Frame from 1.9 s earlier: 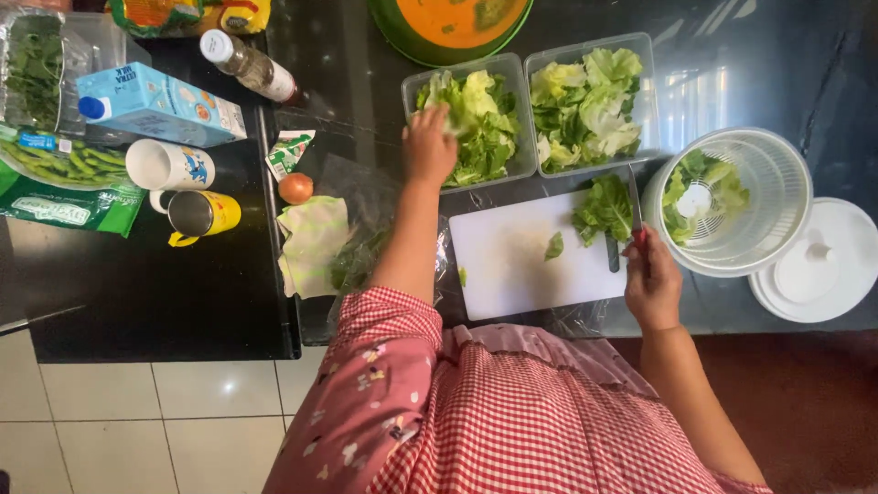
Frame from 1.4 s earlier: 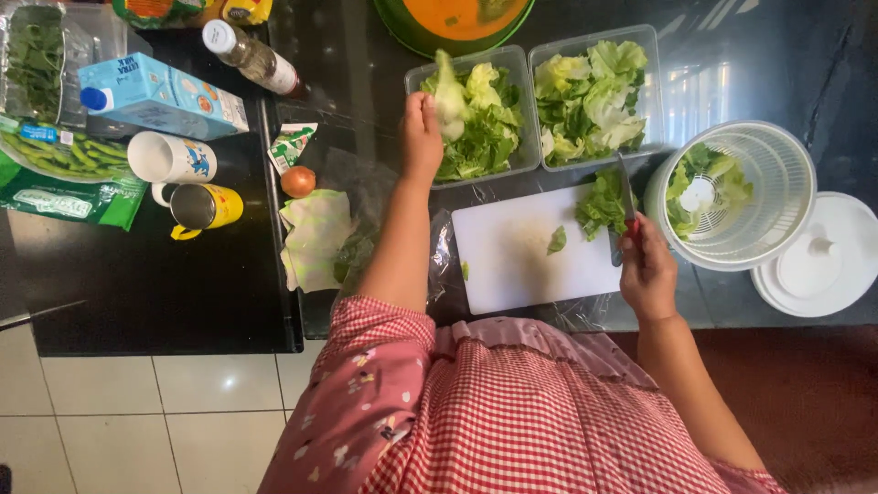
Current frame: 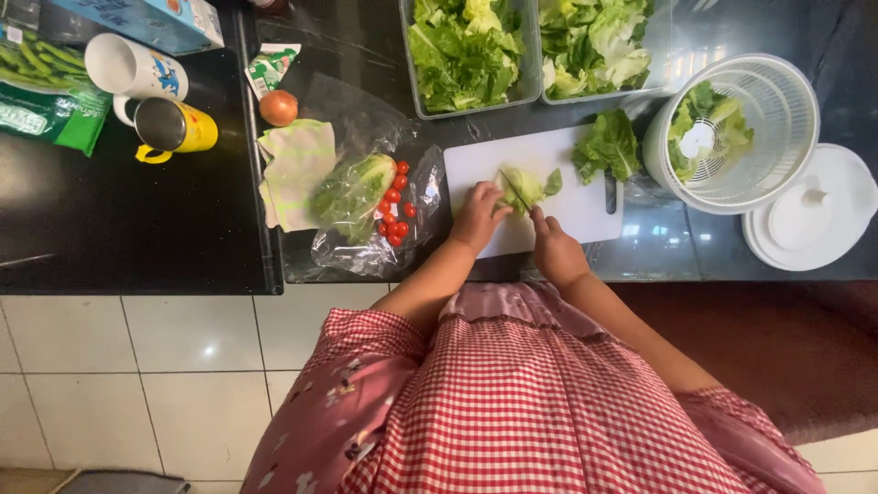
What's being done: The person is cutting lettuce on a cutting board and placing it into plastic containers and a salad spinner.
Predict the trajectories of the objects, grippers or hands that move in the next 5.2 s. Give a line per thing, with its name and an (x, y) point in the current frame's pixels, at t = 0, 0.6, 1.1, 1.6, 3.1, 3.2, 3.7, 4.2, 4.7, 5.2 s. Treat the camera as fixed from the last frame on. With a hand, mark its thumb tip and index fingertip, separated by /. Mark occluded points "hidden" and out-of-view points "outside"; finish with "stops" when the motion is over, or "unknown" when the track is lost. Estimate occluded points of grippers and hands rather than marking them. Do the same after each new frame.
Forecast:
red-handled knife: (524, 202) (569, 240) (570, 236) (574, 218) (506, 229) stops
pale green lettuce leaf: (519, 188) (534, 215) (496, 192) (485, 68) (467, 74) (467, 74) (467, 74) (467, 74) hidden hidden
handful of light green lettuce: (733, 130) (733, 130) (733, 130) (733, 130) (751, 128) (740, 126) (706, 133) (683, 119) (451, 44) (470, 44)
left hand: (508, 209)/(498, 190) (534, 231)/(541, 187) (484, 196)/(489, 174) (455, 103)/(441, 35) (600, 67)/(573, 67) (602, 74)/(584, 65) (597, 142)/(597, 137) (630, 144)/(634, 109) (415, 33)/(399, 5) (491, 97)/(486, 85)
right hand: (541, 235)/(535, 207) (571, 285)/(584, 248) (589, 266)/(583, 240) (597, 246)/(594, 215) (748, 163)/(763, 134) (741, 152)/(757, 111) (689, 157)/(705, 133) (674, 132)/(674, 120) (473, 49)/(480, 2) (629, 86)/(624, 70)

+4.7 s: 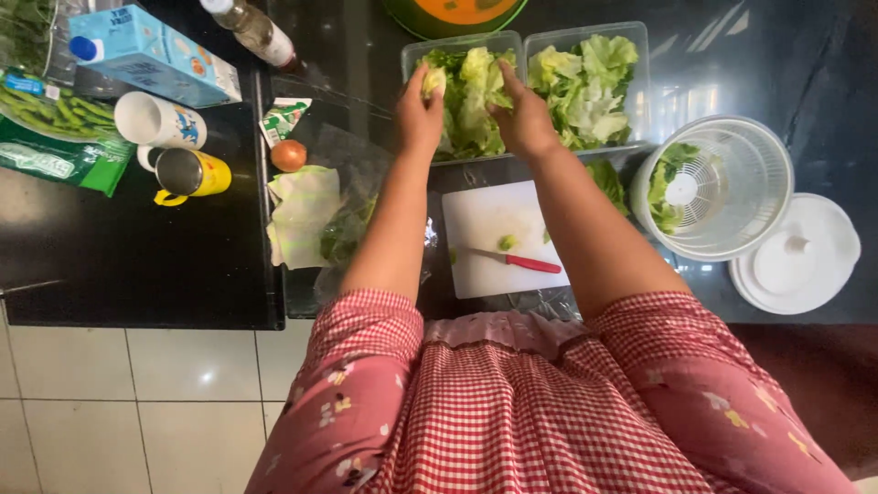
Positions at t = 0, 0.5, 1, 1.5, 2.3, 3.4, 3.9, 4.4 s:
bunch of large green lettuce leaves: (665, 185) (665, 185) (672, 189) (764, 204) (630, 107) (620, 150) (584, 164) (582, 200)
left hand: (440, 88)/(426, 63) (507, 146)/(502, 134) (521, 124)/(510, 109) (536, 187)/(535, 173) (601, 131)/(593, 99) (592, 143)/(595, 160) (569, 177)/(569, 168) (568, 197)/(557, 199)
right hand: (493, 105)/(501, 65) (637, 141)/(632, 127) (650, 212)/(669, 168) (754, 204)/(767, 190) (638, 115)/(635, 110) (660, 128)/(638, 146) (623, 160)/(607, 174) (634, 178)/(633, 176)

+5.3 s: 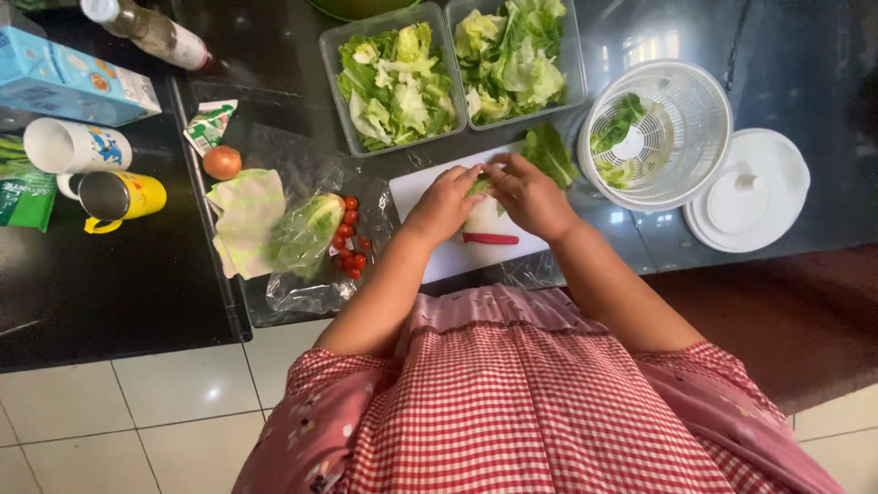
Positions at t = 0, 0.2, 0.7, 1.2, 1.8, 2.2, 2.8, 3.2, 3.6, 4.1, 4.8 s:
bunch of large green lettuce leaves: (483, 185) (487, 177) (532, 57) (532, 57) (532, 57) (532, 57) hidden hidden hidden hidden hidden
small handful of green lettuce leaves: (617, 123) (617, 123) (617, 123) (624, 124) (614, 170) (625, 176) (491, 60) stops
pale lettuce scraps: (613, 174) (613, 174) (613, 174) (613, 174) (613, 174) (613, 174) (613, 174) (612, 183) (610, 191) (625, 179) (514, 82)
left hand: (482, 198)/(476, 161) (476, 188)/(484, 165) (505, 122)/(507, 113) (514, 101)/(508, 49) (485, 144)/(492, 120) (437, 162)/(441, 143) (397, 173)/(400, 156) (470, 180)/(482, 173) (488, 189)/(500, 182) (428, 187)/(437, 179) (396, 223)/(403, 215)
right hand: (492, 190)/(481, 165) (491, 186)/(486, 160) (561, 86)/(562, 77) (614, 148)/(643, 105) (603, 192)/(620, 159) (631, 185)/(638, 162) (610, 90)/(615, 78) (592, 179)/(588, 155) (622, 189)/(618, 177) (623, 185)/(627, 178) (517, 78)/(513, 62)

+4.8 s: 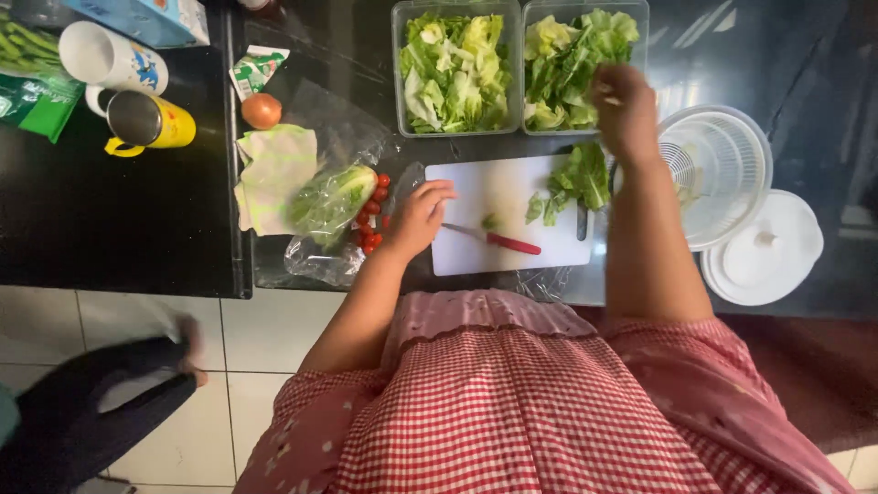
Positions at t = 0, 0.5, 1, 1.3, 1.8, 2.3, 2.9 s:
dark green lettuce leaf trimmings: (579, 178) (579, 178) (579, 178) (579, 178) (559, 174) (711, 158) (693, 174)
left hand: (447, 204)/(456, 198) (494, 214)/(491, 197) (526, 147)/(527, 143) (574, 122)/(578, 109) (531, 143)/(530, 137) (467, 221)/(474, 213) (489, 248)/(492, 243)
right hand: (598, 91)/(599, 75) (632, 187)/(636, 192) (657, 135)/(662, 129) (639, 107)/(645, 80) (524, 213)/(546, 182) (696, 187)/(706, 173) (530, 211)/(521, 204)

